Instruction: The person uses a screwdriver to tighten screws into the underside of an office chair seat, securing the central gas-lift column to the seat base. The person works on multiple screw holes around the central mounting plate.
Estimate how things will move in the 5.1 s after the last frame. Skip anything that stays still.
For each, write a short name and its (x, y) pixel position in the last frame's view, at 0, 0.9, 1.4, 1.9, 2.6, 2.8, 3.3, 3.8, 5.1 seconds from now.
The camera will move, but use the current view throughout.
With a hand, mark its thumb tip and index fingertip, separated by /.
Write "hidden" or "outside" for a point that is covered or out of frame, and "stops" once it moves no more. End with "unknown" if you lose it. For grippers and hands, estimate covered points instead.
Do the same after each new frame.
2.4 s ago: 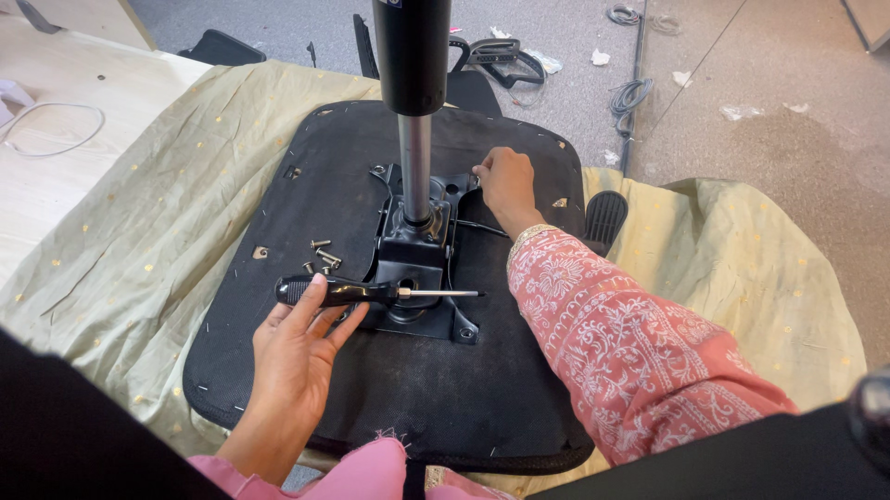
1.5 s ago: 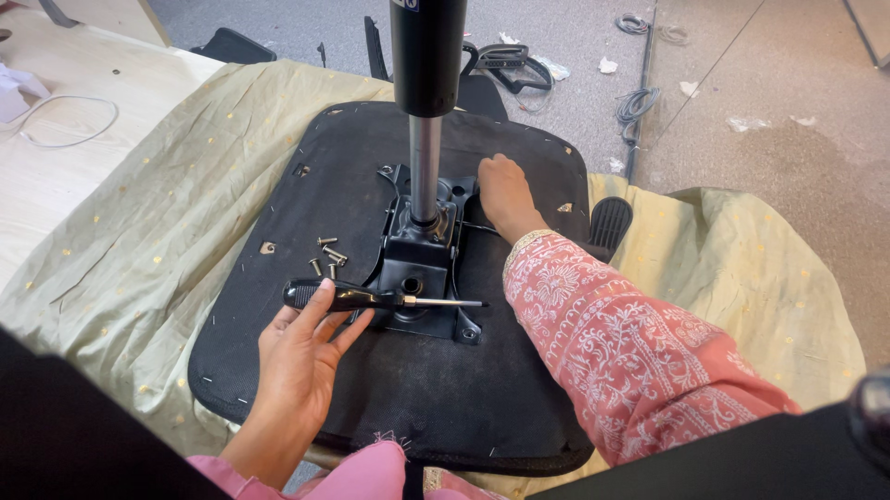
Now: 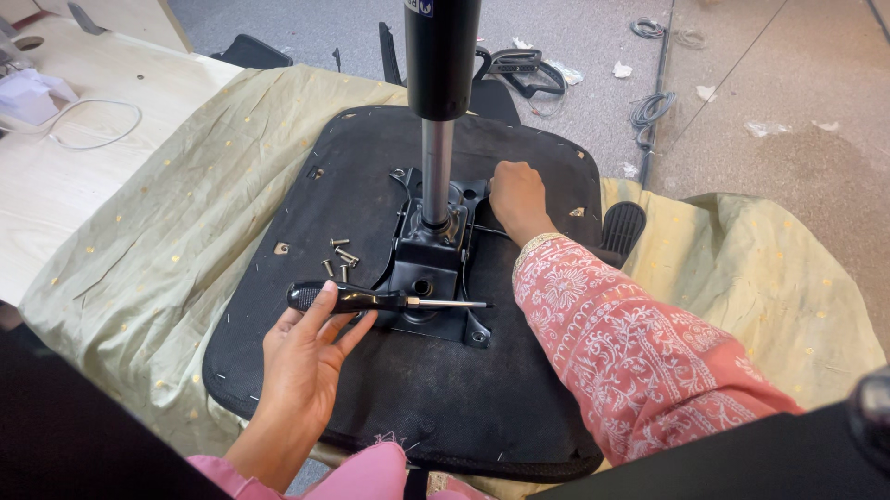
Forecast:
left hand: (329, 289)/(328, 300) (342, 286)/(343, 295) (336, 287)/(333, 300) (342, 288)/(344, 297) (338, 289)/(339, 299) (341, 289)/(339, 299) (345, 289)/(349, 297) (341, 290)/(344, 297) (351, 292)/(354, 295)
right hand: (495, 180)/(503, 186) (493, 178)/(488, 160) (498, 178)/(509, 187) (499, 183)/(495, 179) (496, 177)/(512, 186) (492, 179)/(506, 185) (485, 185)/(490, 172) (494, 176)/(508, 184) (488, 175)/(498, 179)

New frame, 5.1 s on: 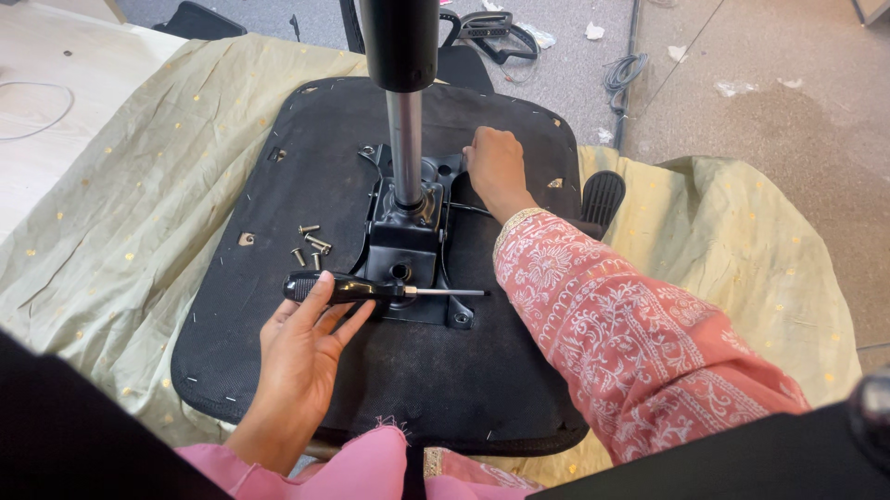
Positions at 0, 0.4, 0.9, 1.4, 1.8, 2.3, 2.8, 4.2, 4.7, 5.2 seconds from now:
black-handled screwdriver: (384, 290) (382, 289) (381, 291) (382, 289) (384, 290) (368, 240) (373, 255) (378, 267) stops
left hand: (327, 279)/(331, 283) (325, 279)/(329, 285) (324, 280)/(326, 285) (322, 279)/(325, 286) (325, 279)/(329, 283) (300, 232)/(302, 245) (304, 250)/(311, 257) (314, 259)/(317, 267) stops

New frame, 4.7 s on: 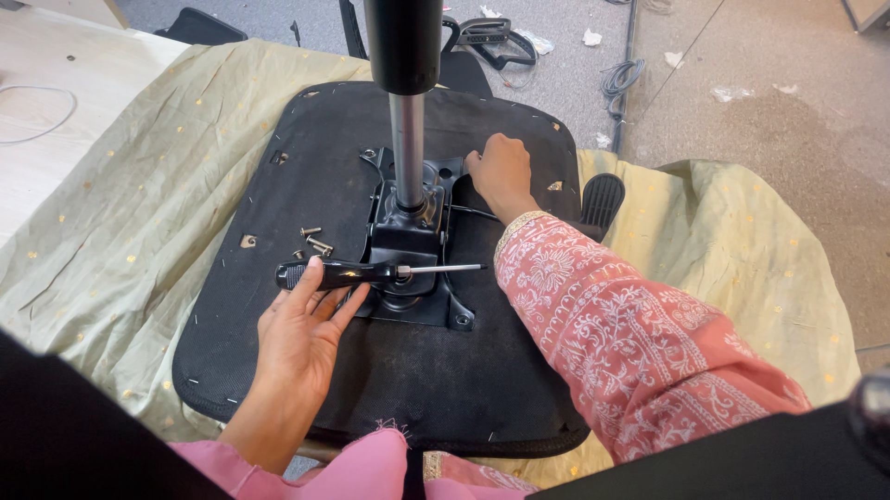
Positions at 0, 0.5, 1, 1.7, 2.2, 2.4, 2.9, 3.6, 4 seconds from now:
black-handled screwdriver: (378, 272) (381, 274) (377, 276) (277, 301) (210, 341) (217, 338) (283, 321) (478, 252) (561, 173)
silver screw: hidden hidden (477, 143) (387, 275) (336, 262) (329, 270) (308, 290) (308, 290) hidden
left hand: (313, 263)/(319, 274) (319, 265)/(322, 274) (311, 267)/(317, 277) (194, 309)/(225, 316) (106, 352)/(149, 358) (115, 349)/(157, 356) (200, 315)/(235, 325) (464, 222)/(472, 231) (570, 110)/(582, 93)
right hand: (472, 155)/(489, 163) (477, 160)/(466, 153) (488, 130)/(484, 127) (369, 253)/(361, 250) (324, 246)/(323, 238) (325, 245)/(321, 229) (360, 294)/(364, 319) (490, 291)/(492, 275) (549, 154)/(566, 126)

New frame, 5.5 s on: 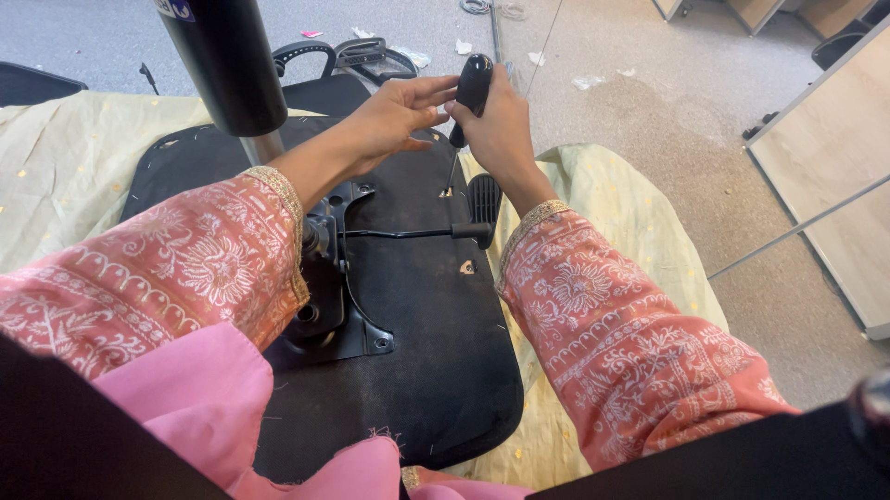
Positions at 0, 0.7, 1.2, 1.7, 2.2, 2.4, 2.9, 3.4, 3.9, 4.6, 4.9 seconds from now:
left hand: (441, 109)/(458, 78) (464, 79)/(481, 49) (476, 71)/(486, 57) (479, 70)/(480, 51) (483, 75)/(463, 61) (483, 71)/(467, 58) (465, 63)/(470, 47) (473, 79)/(461, 69) (455, 81)/(457, 64) (469, 69)/(463, 66) (471, 73)/(466, 76)
right hand: (452, 105)/(478, 85) (451, 120)/(464, 77) (450, 85)/(487, 67) (458, 86)/(486, 77) (456, 89)/(491, 60) (457, 79)/(491, 64) (459, 85)/(486, 31) (458, 90)/(482, 71) (444, 85)/(470, 67) (455, 89)/(467, 67) (450, 84)/(475, 53)

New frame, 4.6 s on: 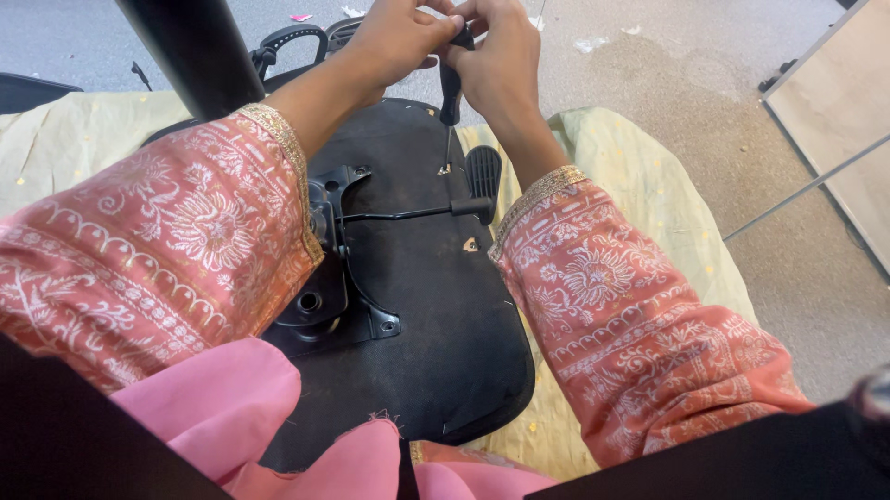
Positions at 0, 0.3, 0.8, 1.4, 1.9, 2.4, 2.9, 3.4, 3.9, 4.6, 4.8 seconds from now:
left hand: (460, 24)/(454, 22) (462, 28)/(457, 33) (476, 36)/(442, 44) (466, 24)/(468, 27) (465, 27)/(458, 34) (464, 24)/(444, 28) (473, 24)/(447, 36) (453, 26)/(452, 6) (472, 36)/(439, 21) (474, 21)/(448, 25) (471, 25)/(441, 26)
right hand: (446, 47)/(457, 21) (441, 41)/(464, 5) (446, 52)/(462, 23) (448, 43)/outside (454, 30)/(486, 32) (436, 43)/(456, 9) (453, 34)/(466, 14) (465, 29)/outside (446, 38)/(482, 11) (430, 38)/(471, 17) (431, 42)/(471, 29)

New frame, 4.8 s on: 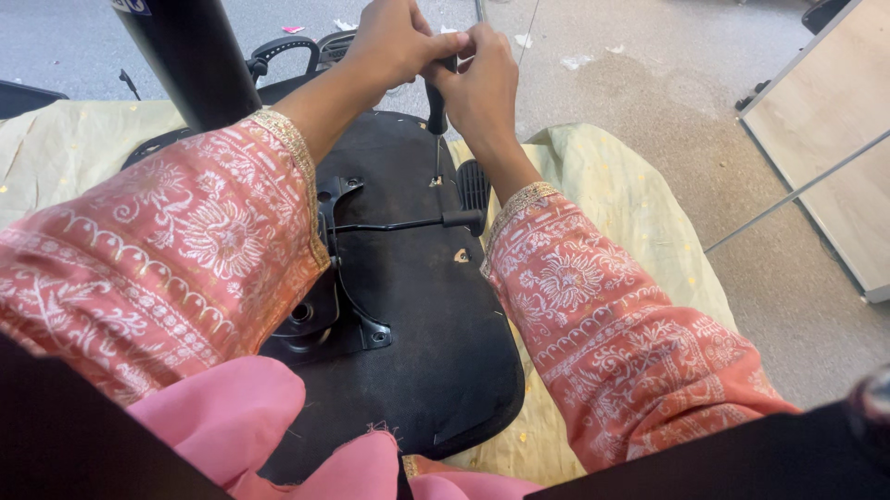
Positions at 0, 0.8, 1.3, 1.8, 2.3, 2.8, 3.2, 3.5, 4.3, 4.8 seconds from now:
left hand: (461, 46)/(431, 46) (459, 49)/(435, 40) (454, 49)/(447, 28) (453, 46)/(460, 19) (462, 59)/(429, 37) (448, 51)/(448, 27) (464, 60)/(453, 29) (448, 48)/(455, 20) (452, 48)/(441, 26) (458, 53)/(462, 25)
right hand: (422, 62)/(461, 49) (439, 58)/(462, 29) (434, 64)/(472, 18) (440, 59)/(463, 25) (437, 62)/(452, 24) (443, 63)/(479, 1) (434, 65)/(459, 37) (444, 54)/(479, 24) (440, 56)/(472, 26) (439, 61)/(474, 33)

